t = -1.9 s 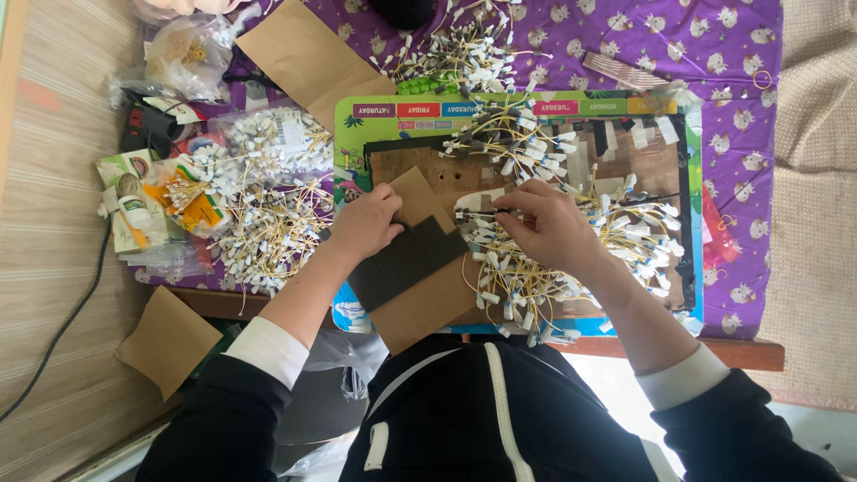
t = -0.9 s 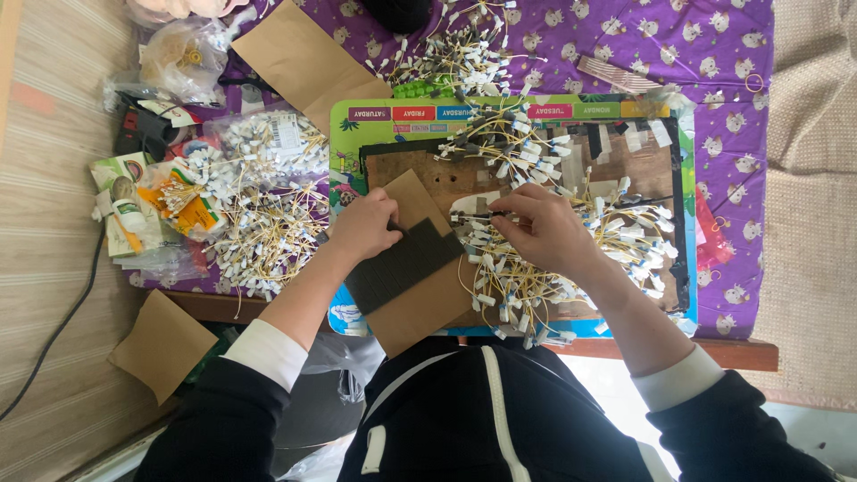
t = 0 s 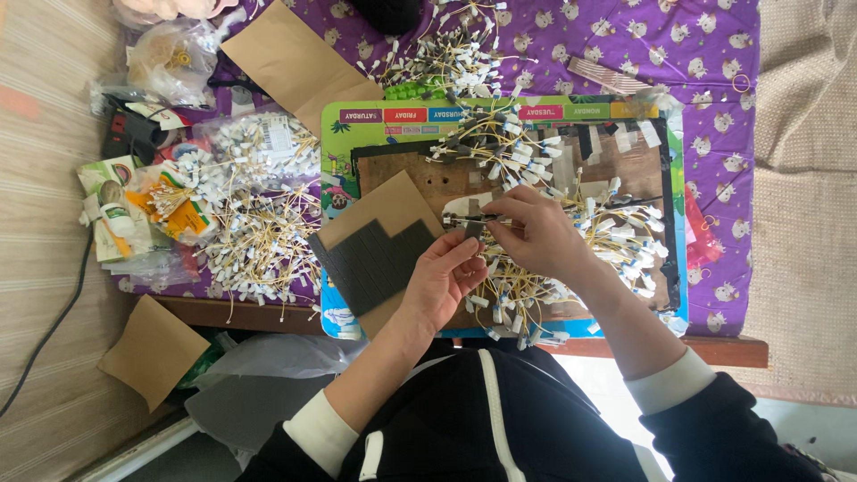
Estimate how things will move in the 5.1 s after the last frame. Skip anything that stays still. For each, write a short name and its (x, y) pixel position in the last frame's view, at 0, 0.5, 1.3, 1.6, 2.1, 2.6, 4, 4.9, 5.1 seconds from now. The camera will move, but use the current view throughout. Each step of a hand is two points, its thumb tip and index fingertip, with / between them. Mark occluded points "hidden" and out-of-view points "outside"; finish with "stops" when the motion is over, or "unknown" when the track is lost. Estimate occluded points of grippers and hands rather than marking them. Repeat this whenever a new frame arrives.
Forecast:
thin wire with white connectors: (474, 218) (474, 219) (475, 223) (478, 219) (489, 220) (487, 243) (484, 232) (494, 237) (482, 213)
small dark foam strip: (473, 229) (474, 229) (476, 227) (479, 227) (487, 219) (487, 233) (485, 233) (469, 215) (465, 211)
left hand: (469, 242)/(469, 238) (471, 243)/(472, 238) (475, 225)/(470, 233) (464, 225)/(475, 240) (448, 215)/(491, 235) (459, 198)/(488, 214) (490, 249)/(468, 178) (490, 258)/(509, 221) (471, 211)/(476, 181)
right hand: (490, 227)/(486, 209) (491, 228)/(485, 210) (495, 234)/(486, 214) (493, 222)/(493, 213) (506, 219)/(508, 218) (511, 247)/(505, 235) (505, 247)/(503, 241) (503, 248)/(498, 251) (519, 225)/(492, 234)

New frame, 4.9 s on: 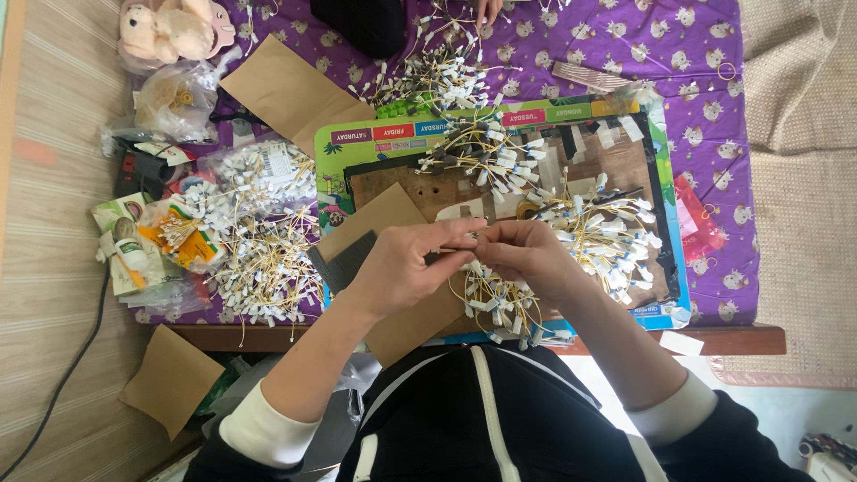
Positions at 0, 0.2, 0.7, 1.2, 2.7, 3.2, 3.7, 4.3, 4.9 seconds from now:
thin wire with white connectors: (469, 238) (458, 217) (469, 129) hidden hidden hidden hidden hidden hidden
small dark foam strip: hidden hidden hidden hidden (419, 248) (456, 234) (458, 230) (453, 217) (463, 229)
left hand: (463, 258)/(478, 221) (444, 215)/(448, 186) (456, 145)/(461, 120) (366, 217)/(365, 200) (413, 263)/(407, 253) (455, 250)/(447, 250) (455, 228)/(452, 245) (407, 208)/(463, 227) (468, 243)/(469, 212)
right hand: (481, 249)/(478, 253) (496, 225)/(473, 237) (491, 250)/(481, 234) (447, 221)/(449, 218) (463, 233)/(465, 215) (470, 233)/(467, 217) (470, 237)/(471, 226) (474, 225)/(472, 216) (483, 234)/(484, 228)

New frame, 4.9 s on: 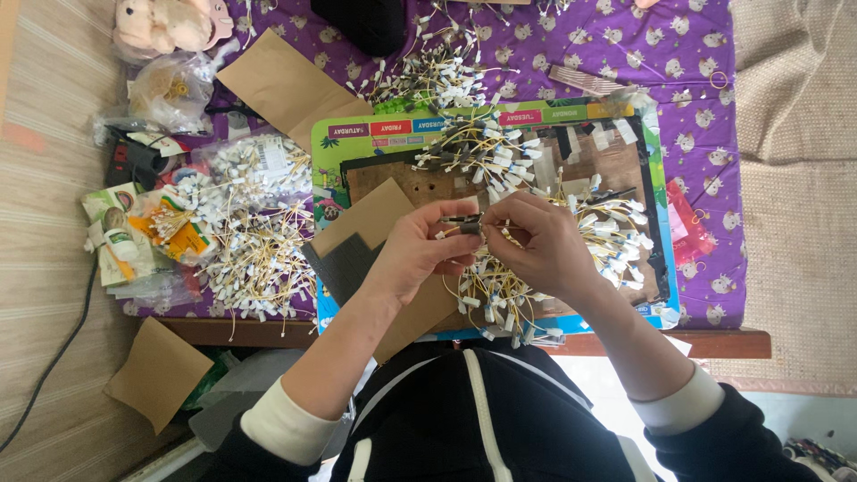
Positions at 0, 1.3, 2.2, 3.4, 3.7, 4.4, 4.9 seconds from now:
small dark foam strip: hidden hidden hidden (367, 201) (369, 207) (430, 186) (393, 201)
left hand: (474, 240)/(475, 209) (404, 176)/(407, 160) (356, 264)/(349, 242) (366, 217)/(359, 212) (367, 223)/(359, 221) (453, 234)/(422, 201) (422, 221)/(394, 210)
right hand: (490, 231)/(490, 226) (506, 234)/(511, 251) (554, 227)/(554, 198) (521, 210)/(528, 229) (501, 205)/(508, 171) (465, 240)/(464, 150) (455, 227)/(458, 221)

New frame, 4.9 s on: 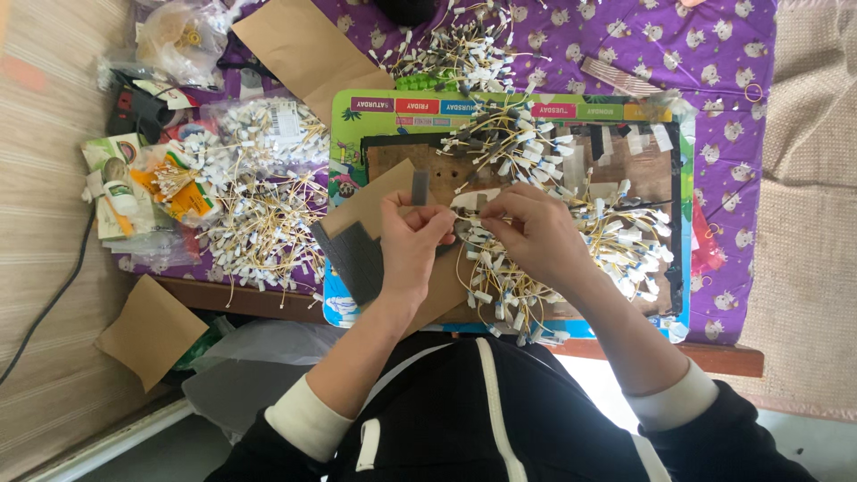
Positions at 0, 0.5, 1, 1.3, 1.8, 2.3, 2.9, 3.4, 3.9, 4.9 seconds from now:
brown backing sheet with dark foam strips: (392, 250) (392, 250) (392, 250) (392, 250) (392, 250) (392, 250) (392, 250) (392, 250) (412, 254) (409, 251)
thin wire with white connectors: (471, 218) (477, 212) (482, 210) (483, 212) (491, 207) (503, 222) (506, 223) (486, 147) hidden hidden
small dark foam strip: (419, 187) (429, 189) (482, 222) (483, 222) (490, 215) (502, 227) (506, 223) hidden hidden hidden
left hand: (448, 212)/(419, 197) (444, 213)/(424, 204) (478, 237)/(474, 240) (479, 228)/(476, 240) (467, 214)/(498, 246) (488, 215)/(507, 212) (486, 213)/(496, 181) (489, 135)/(485, 121) (362, 246)/(373, 217) (373, 227)/(352, 224)
right hand: (486, 222)/(488, 216) (493, 218)/(498, 208) (498, 220)/(499, 203) (501, 222)/(500, 206) (510, 205)/(512, 202) (523, 224)/(519, 217) (528, 234)/(528, 235) (555, 216)/(554, 212) (461, 264)/(469, 266) (520, 258)/(499, 241)

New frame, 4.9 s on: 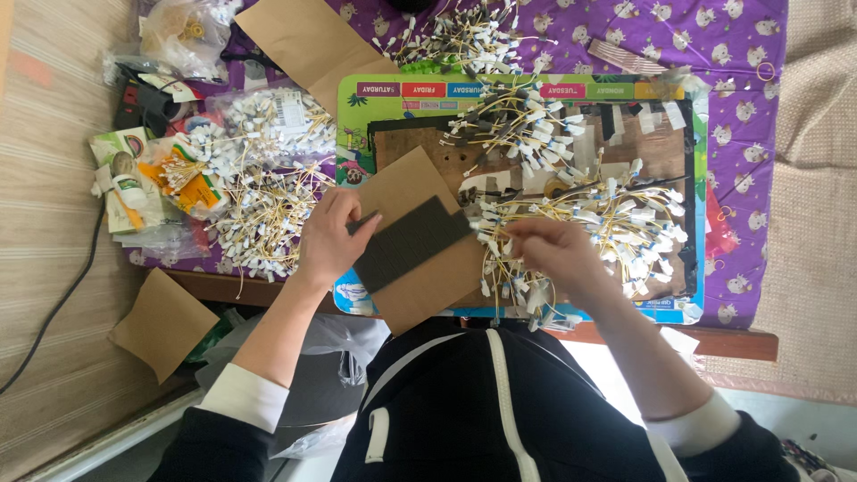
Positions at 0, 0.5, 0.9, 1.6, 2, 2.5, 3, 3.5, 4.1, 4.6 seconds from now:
thin wire with white connectors: (501, 234) (483, 193) (476, 192) (481, 196) (483, 194) (486, 194) (488, 196) (492, 200) (497, 202) (510, 209)
small dark foam strip: (362, 222) (399, 204) (463, 209) (364, 135) (395, 157) (463, 201) (486, 205) (492, 205) (500, 206) (511, 210)
left hand: (376, 218)/(355, 215) (408, 208)/(389, 200) (457, 223)/(448, 222) (382, 204)/(361, 151) (390, 197)/(382, 170) (464, 227)/(453, 215) (484, 217)/(480, 222) (488, 206)/(485, 231) (501, 214)/(502, 181) (501, 203)/(506, 164)
right hand: (525, 245)/(503, 229) (499, 188)/(494, 180) (489, 195)/(487, 188) (491, 198)/(492, 192) (494, 198)/(496, 193) (503, 202)/(506, 192) (507, 206)/(504, 192) (511, 199)/(508, 193) (521, 208)/(522, 203) (529, 215)/(530, 212)

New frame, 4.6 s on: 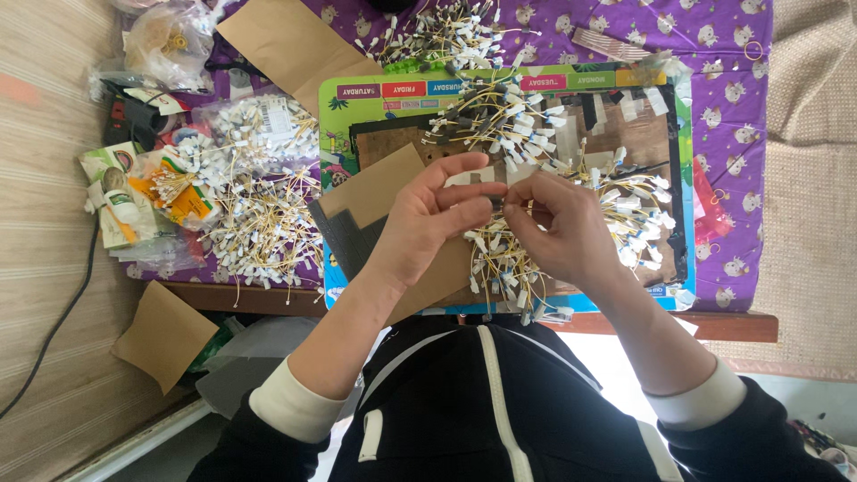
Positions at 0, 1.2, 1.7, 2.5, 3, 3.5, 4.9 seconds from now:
small dark foam strip: hidden hidden hidden (347, 198) (431, 202) (458, 214) (473, 201)
left hand: (481, 198)/(486, 158) (342, 232)/(342, 205) (343, 237)/(348, 213) (351, 209)/(335, 205) (427, 219)/(419, 218) (455, 230)/(451, 233) (479, 205)/(468, 225)
right hand: (512, 209)/(514, 206) (516, 206)/(514, 204) (502, 208)/(502, 205) (490, 187)/(487, 184) (463, 192)/(464, 188) (485, 196)/(477, 176) (490, 200)/(489, 192)

